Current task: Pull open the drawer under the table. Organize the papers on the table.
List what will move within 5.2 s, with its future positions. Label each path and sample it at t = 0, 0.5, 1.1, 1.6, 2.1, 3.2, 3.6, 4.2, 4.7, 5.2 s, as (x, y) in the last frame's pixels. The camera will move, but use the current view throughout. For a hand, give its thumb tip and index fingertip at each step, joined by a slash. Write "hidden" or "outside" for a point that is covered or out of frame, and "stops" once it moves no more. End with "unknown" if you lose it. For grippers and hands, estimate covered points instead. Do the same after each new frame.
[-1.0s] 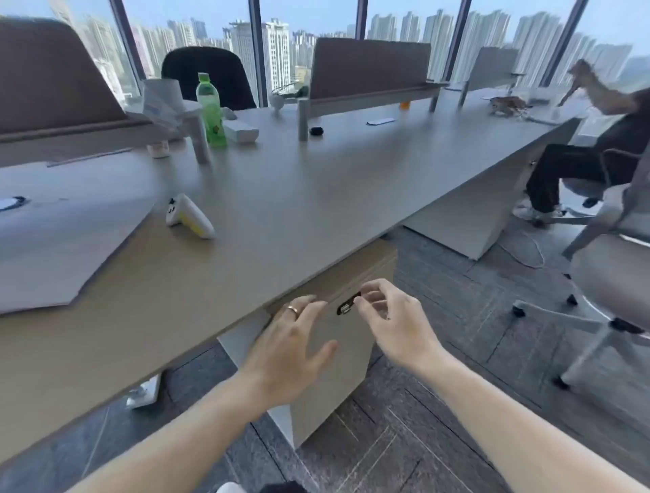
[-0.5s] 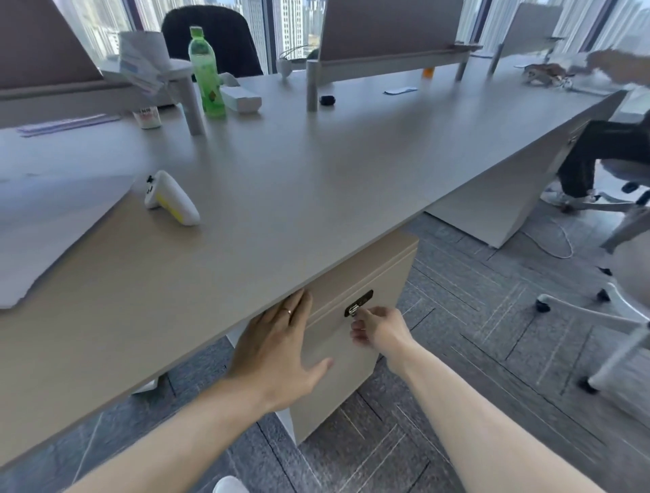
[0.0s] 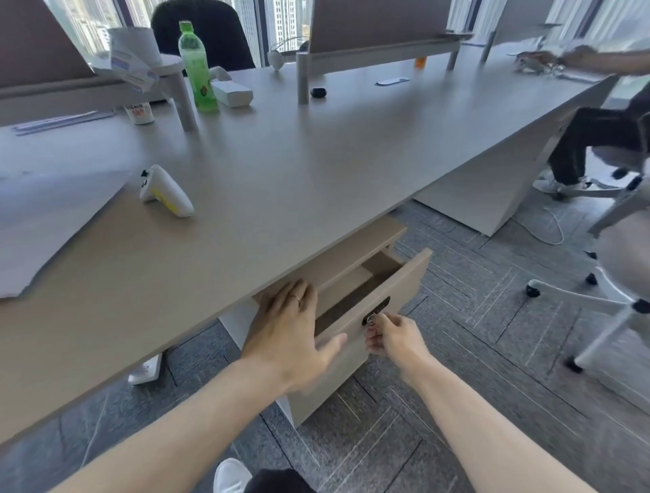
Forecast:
light wooden drawer with black lock: (371, 300) (418, 371) (395, 424) stops
stack of white papers: (41, 224) (41, 224) (41, 224) (41, 224) outside outside outside outside outside outside
left hand: (347, 327)/(313, 273) (394, 359)/(367, 294) (277, 268)/(277, 223) outside outside outside outside outside outside unknown
right hand: (376, 318)/(368, 330) (466, 398)/(453, 410) (412, 254)/(425, 234) (29, 214)/(71, 190) outside/(44, 206) outside outside outside outside outside

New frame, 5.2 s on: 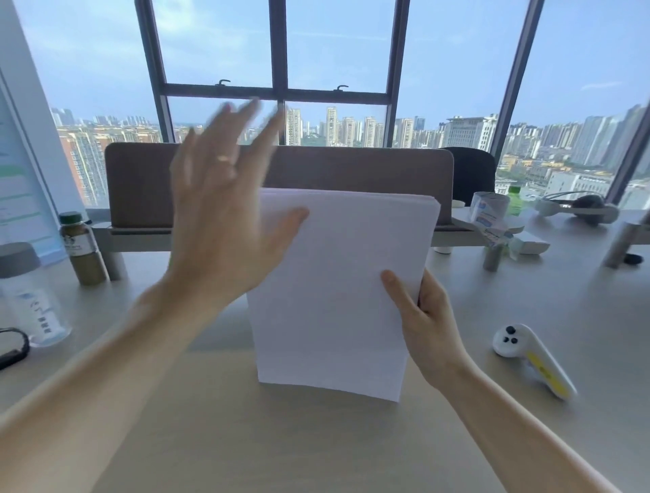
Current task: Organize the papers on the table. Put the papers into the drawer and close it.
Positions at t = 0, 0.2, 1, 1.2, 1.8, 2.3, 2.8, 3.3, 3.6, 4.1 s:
stack of white papers: (337, 293) (329, 290) (326, 288) (354, 283) outside outside outside outside outside outside
left hand: (306, 204)/(274, 109) (282, 250)/(275, 240) (272, 310)/(278, 284) (292, 309)/(299, 284) outside outside outside outside outside outside
right hand: (389, 276)/(378, 263) (383, 276)/(373, 256) (378, 309)/(373, 296) (410, 312)/(406, 296) outside outside outside outside outside outside

